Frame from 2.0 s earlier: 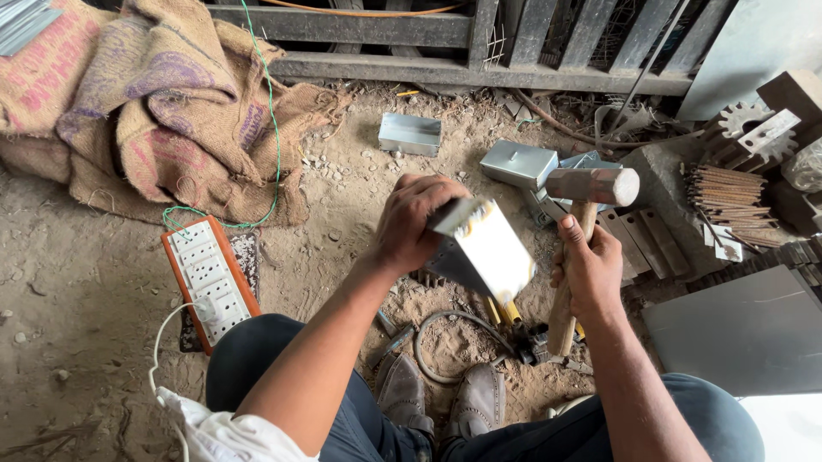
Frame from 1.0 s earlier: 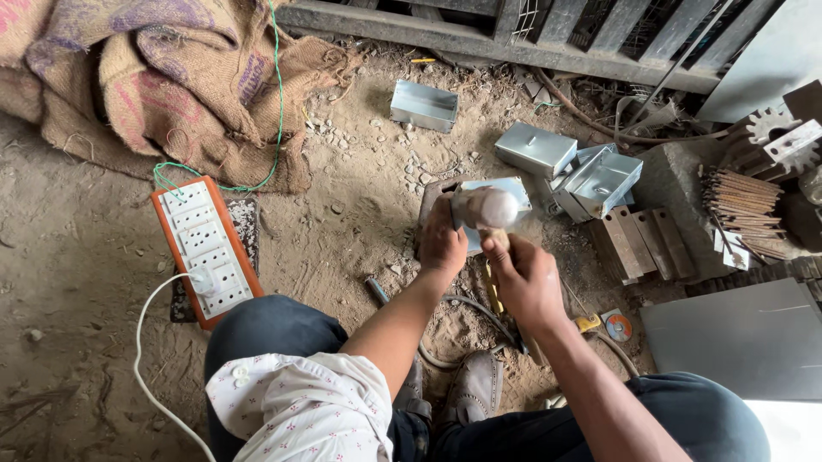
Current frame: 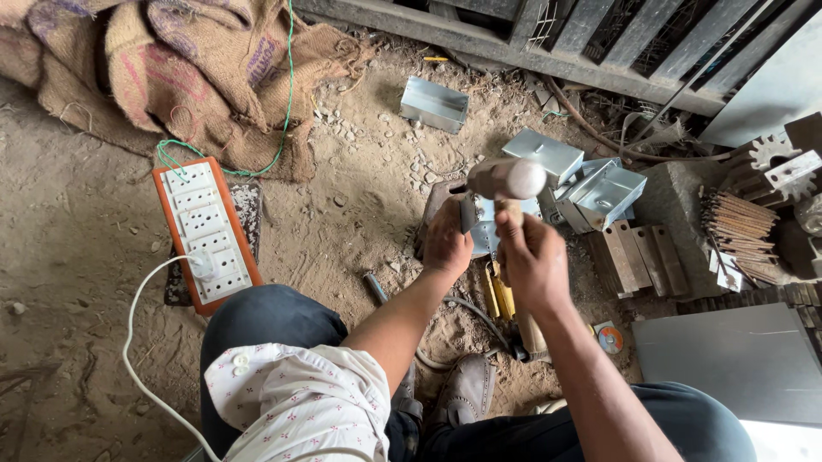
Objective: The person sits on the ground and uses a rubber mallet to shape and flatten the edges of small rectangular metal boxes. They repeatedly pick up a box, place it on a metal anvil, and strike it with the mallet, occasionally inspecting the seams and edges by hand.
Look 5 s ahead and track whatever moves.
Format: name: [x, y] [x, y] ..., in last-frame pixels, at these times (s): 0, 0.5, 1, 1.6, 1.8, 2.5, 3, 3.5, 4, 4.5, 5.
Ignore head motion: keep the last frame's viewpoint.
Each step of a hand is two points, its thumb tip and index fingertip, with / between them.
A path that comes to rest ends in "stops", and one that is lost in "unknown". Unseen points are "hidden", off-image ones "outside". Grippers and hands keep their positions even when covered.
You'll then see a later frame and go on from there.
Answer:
wooden-handled mallet: [509, 212] [515, 195] [512, 196] [525, 198] [569, 207] [518, 225] [527, 216] [517, 215] [538, 226] [538, 228] [551, 220]
rectangular sheet-metal box: [488, 223] [487, 219] [482, 217] [483, 214] [488, 204] [437, 206] [436, 204] [435, 205] [439, 195] [444, 194] [447, 201]
left hand: [463, 216]/[462, 203] [463, 219]/[463, 201] [460, 219]/[461, 202] [458, 217]/[464, 199] [456, 199]/[461, 176] [454, 196]/[460, 186] [447, 198]/[457, 184] [447, 200]/[455, 188] [443, 174]/[458, 169] [469, 219]/[474, 175] [467, 184]/[462, 193]
right hand: [503, 215]/[497, 240] [507, 203]/[500, 232] [499, 205]/[494, 232] [518, 203]/[507, 229] [565, 205]/[547, 232] [514, 222]/[508, 242] [517, 218]/[510, 242] [513, 216]/[510, 239] [529, 227]/[519, 251] [530, 227]/[521, 254] [542, 221]/[532, 246]

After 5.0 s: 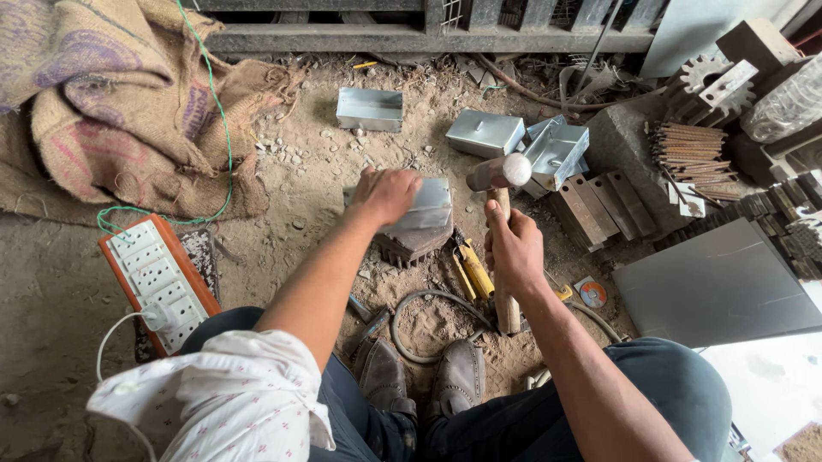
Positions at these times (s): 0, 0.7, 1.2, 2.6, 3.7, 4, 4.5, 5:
wooden-handled mallet: [500, 201] [483, 208] [477, 204] [508, 183] [452, 204] [444, 206] [443, 206] [453, 203]
rectangular sheet-metal box: [401, 204] [398, 210] [401, 211] [384, 182] [386, 185] [387, 183] stops
left hand: [415, 183]/[414, 192] [419, 187]/[413, 198] [421, 190]/[411, 200] [414, 206]/[407, 220] [417, 211]/[414, 213] [418, 210]/[416, 221] stops
right hand: [490, 204]/[488, 231] [471, 212]/[471, 225] [471, 205]/[473, 230] [493, 192]/[487, 206] [441, 214]/[457, 233] [435, 213]/[451, 234] [431, 218]/[446, 236] [438, 222]/[451, 238]

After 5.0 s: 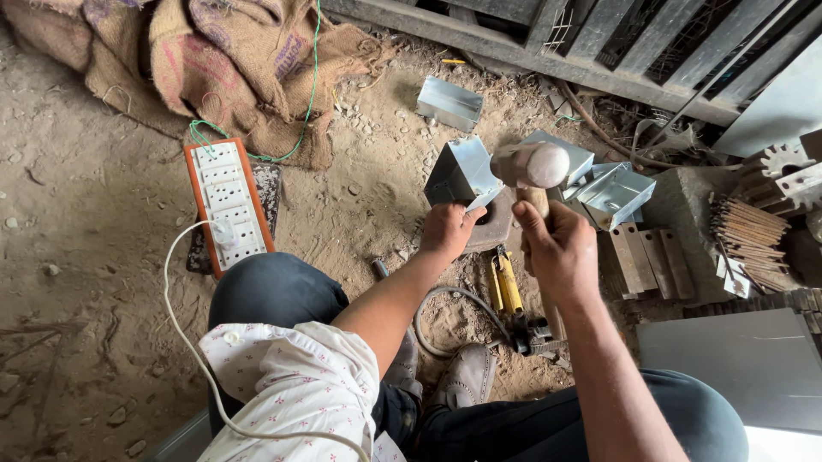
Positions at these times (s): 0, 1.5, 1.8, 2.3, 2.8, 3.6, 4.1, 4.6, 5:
wooden-handled mallet: [532, 200] [550, 211] [535, 223] [548, 232] [521, 245] [518, 239] [533, 226] [523, 223] [525, 228]
rectangular sheet-metal box: [462, 175] [449, 193] [453, 196] stops
left hand: [482, 208]/[472, 218] [458, 182]/[453, 185] [461, 186]/[458, 187] stops
right hand: [514, 212]/[518, 232] [543, 214]/[534, 225] [527, 228]/[522, 237] [535, 230]/[527, 250] [517, 238]/[517, 253] [514, 236]/[515, 259] [522, 226]/[520, 243] stops

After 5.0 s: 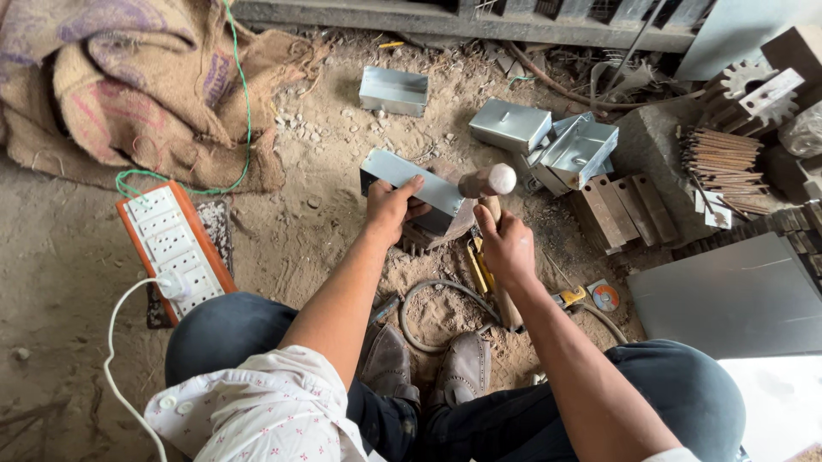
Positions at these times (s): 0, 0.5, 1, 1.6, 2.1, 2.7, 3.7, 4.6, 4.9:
wooden-handled mallet: [489, 207] [488, 203] [487, 204] [501, 200] [494, 195] [497, 233] [508, 221] [500, 212] [490, 211]
rectangular sheet-metal box: [412, 190] [412, 188] [409, 187] [425, 181] [439, 189] [438, 202] [414, 192] stops
left hand: [418, 176]/[419, 179] [416, 174]/[414, 175] [413, 174]/[411, 177] [416, 151]/[419, 155] [438, 160]/[441, 166] [438, 246]/[446, 228] [432, 177]/[436, 181] [437, 182]/[437, 182] [439, 184]/[438, 182]
right hand: [481, 202]/[486, 224] [480, 208]/[485, 228] [475, 206]/[481, 231] [468, 224]/[503, 202] [452, 237]/[503, 185] [485, 209]/[475, 224] [493, 223]/[497, 222] [485, 216]/[493, 214] [481, 214]/[488, 213]

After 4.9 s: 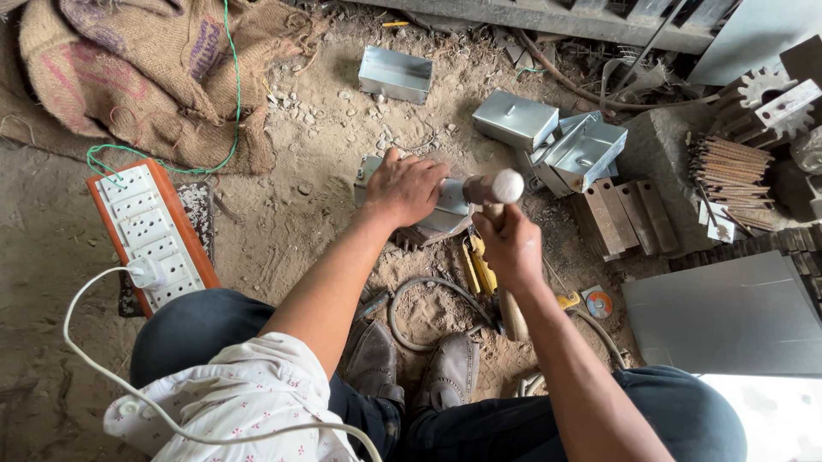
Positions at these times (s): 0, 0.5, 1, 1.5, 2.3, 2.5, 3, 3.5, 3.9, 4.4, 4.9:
wooden-handled mallet: [493, 214] [518, 200] [505, 200] [541, 211] [539, 204] [528, 208] [551, 195] [551, 195] [560, 190] [527, 202] [516, 207]
rectangular sheet-metal box: [414, 191] [421, 194] [420, 192] [447, 177] stops
left hand: [441, 181]/[440, 178] [444, 184]/[446, 175] [446, 184]/[450, 178] [452, 198]/[446, 174] [466, 212]/[453, 214] stops
right hand: [483, 217]/[490, 216] [495, 204]/[502, 207] [491, 200]/[500, 203] [520, 210]/[520, 220] [529, 200]/[520, 214] [517, 205]/[516, 214] [536, 195]/[524, 205] [537, 190]/[523, 210] [544, 185]/[529, 197] [525, 192]/[516, 208] [505, 204]/[508, 209]

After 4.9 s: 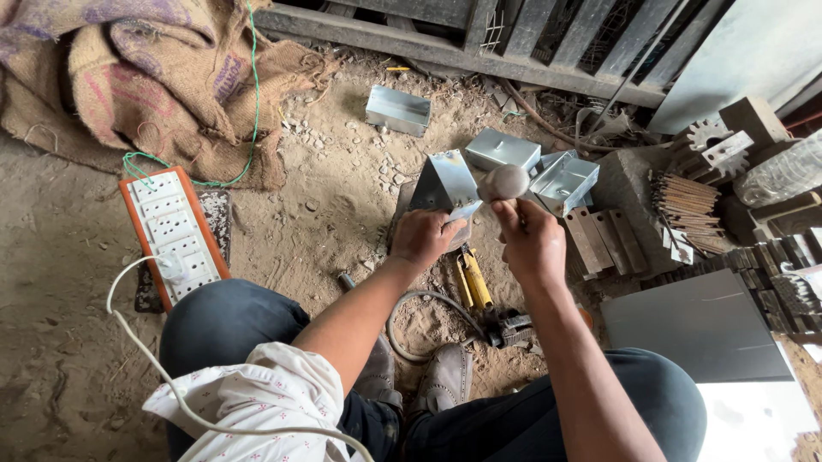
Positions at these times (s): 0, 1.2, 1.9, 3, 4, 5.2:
wooden-handled mallet: [507, 208] [504, 209] [499, 210] [491, 213] [525, 209] [503, 231]
rectangular sheet-metal box: [446, 186] [445, 185] [443, 186] [442, 187] [444, 187] [419, 199]
left hand: [464, 221]/[450, 223] [463, 220]/[452, 224] [462, 220]/[451, 222] [461, 222]/[449, 226] [459, 222]/[442, 226] [433, 194]/[426, 199]
right hand: [499, 204]/[500, 211] [495, 207]/[496, 213] [492, 206]/[496, 213] [490, 210]/[490, 207] [525, 203]/[512, 207] [495, 224]/[492, 227]

